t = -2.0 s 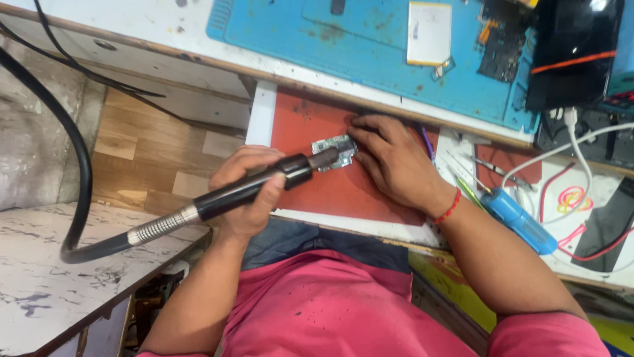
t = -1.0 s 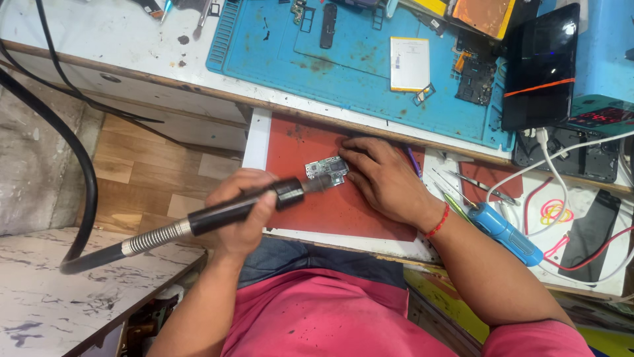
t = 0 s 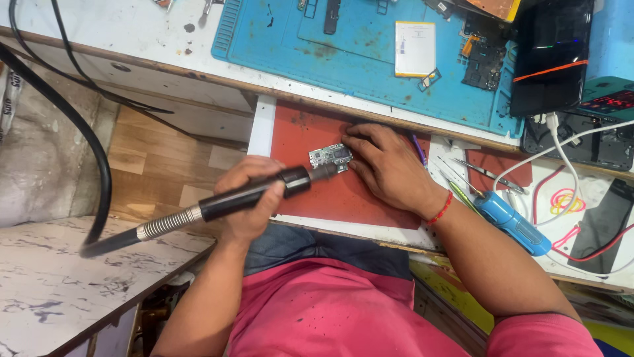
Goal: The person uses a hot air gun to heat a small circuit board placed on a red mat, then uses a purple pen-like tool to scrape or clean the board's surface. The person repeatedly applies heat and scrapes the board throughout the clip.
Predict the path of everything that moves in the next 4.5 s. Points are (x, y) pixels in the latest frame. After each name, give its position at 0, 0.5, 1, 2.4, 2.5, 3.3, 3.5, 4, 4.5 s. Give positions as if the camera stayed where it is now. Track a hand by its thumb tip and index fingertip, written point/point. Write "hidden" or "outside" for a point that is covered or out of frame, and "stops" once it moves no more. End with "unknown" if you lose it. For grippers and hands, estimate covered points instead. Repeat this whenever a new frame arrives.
black hot air gun: (255, 193) (255, 194) (252, 194) (252, 185) (255, 193) (243, 182) (253, 193) stops
left hand: (280, 182)/(276, 171) (280, 184)/(275, 173) (276, 181)/(272, 171) (280, 181)/(274, 167) (283, 180)/(276, 168) (265, 168)/(259, 156) (279, 181)/(272, 171) (270, 173)/(264, 163) (276, 178)/(271, 167)

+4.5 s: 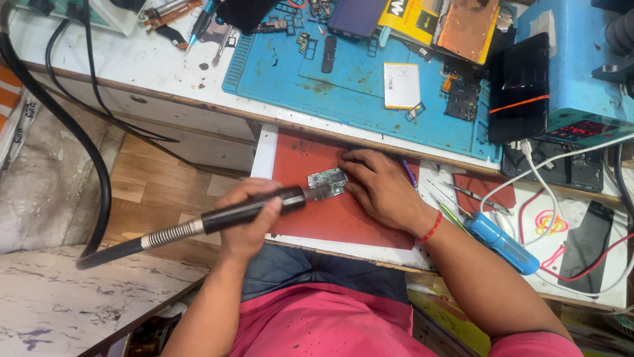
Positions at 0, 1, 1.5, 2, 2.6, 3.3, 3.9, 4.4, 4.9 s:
left hand: (278, 200)/(274, 189) (285, 205)/(278, 195) (283, 203)/(274, 195) (279, 200)/(271, 193) (275, 190)/(269, 182) (267, 191)/(261, 182) (283, 206)/(277, 194) stops

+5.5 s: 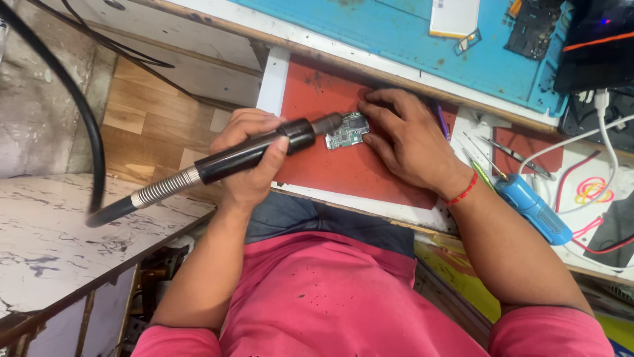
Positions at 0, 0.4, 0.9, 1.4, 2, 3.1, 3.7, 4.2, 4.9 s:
black hot air gun: (255, 152) (254, 157) (255, 155) (248, 148) (259, 154) (263, 152) (261, 151) (267, 159) (264, 156)
left hand: (285, 137)/(276, 125) (285, 144)/(275, 132) (284, 142)/(275, 129) (275, 135)/(267, 120) (288, 147)/(282, 138) (293, 138)/(284, 129) (292, 144)/(285, 130) (300, 155)/(293, 139) (295, 151)/(289, 135)

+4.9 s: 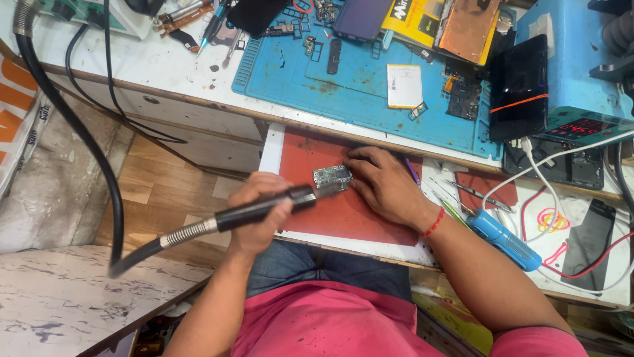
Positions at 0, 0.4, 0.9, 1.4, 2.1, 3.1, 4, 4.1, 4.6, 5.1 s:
black hot air gun: (265, 209) (257, 198) (259, 202) (260, 201) (257, 201) (255, 201) (262, 208) (256, 201) stops
left hand: (290, 204)/(286, 191) (277, 185)/(272, 177) (282, 190)/(277, 180) (283, 192)/(278, 182) (276, 188)/(272, 178) (277, 189)/(273, 180) (285, 197)/(279, 187) (278, 191)/(273, 181) stops

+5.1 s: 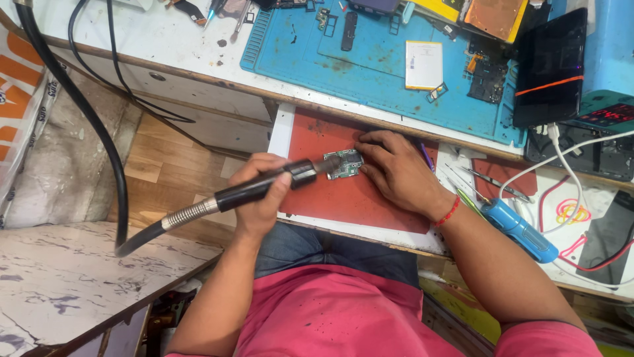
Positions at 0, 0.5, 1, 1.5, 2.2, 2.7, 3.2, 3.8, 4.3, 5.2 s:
black hot air gun: (266, 186) (268, 188) (267, 187) (270, 192) (269, 195) (272, 199) (269, 192) (275, 202) (280, 205) (275, 202)
left hand: (288, 175)/(284, 168) (292, 178)/(286, 170) (291, 178)/(286, 167) (295, 186)/(285, 174) (295, 189)/(288, 176) (298, 188)/(289, 176) (293, 179)/(284, 171) (302, 197)/(294, 183) (305, 200)/(300, 185) (302, 196)/(295, 182)

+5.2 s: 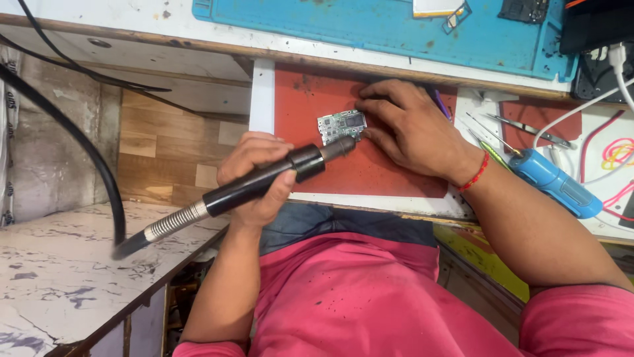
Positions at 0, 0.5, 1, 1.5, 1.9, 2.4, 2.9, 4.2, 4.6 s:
black hot air gun: (263, 181) (261, 178) (258, 176) (254, 169) (268, 172) (256, 172) (256, 170) (260, 180) (257, 170)
left hand: (295, 172)/(285, 155) (289, 163)/(279, 150) (283, 162)/(272, 151) (280, 151)/(269, 138) (300, 161)/(286, 145) (285, 154)/(271, 140) (288, 153)/(275, 143) (294, 172)/(282, 156) (292, 162)/(281, 145)

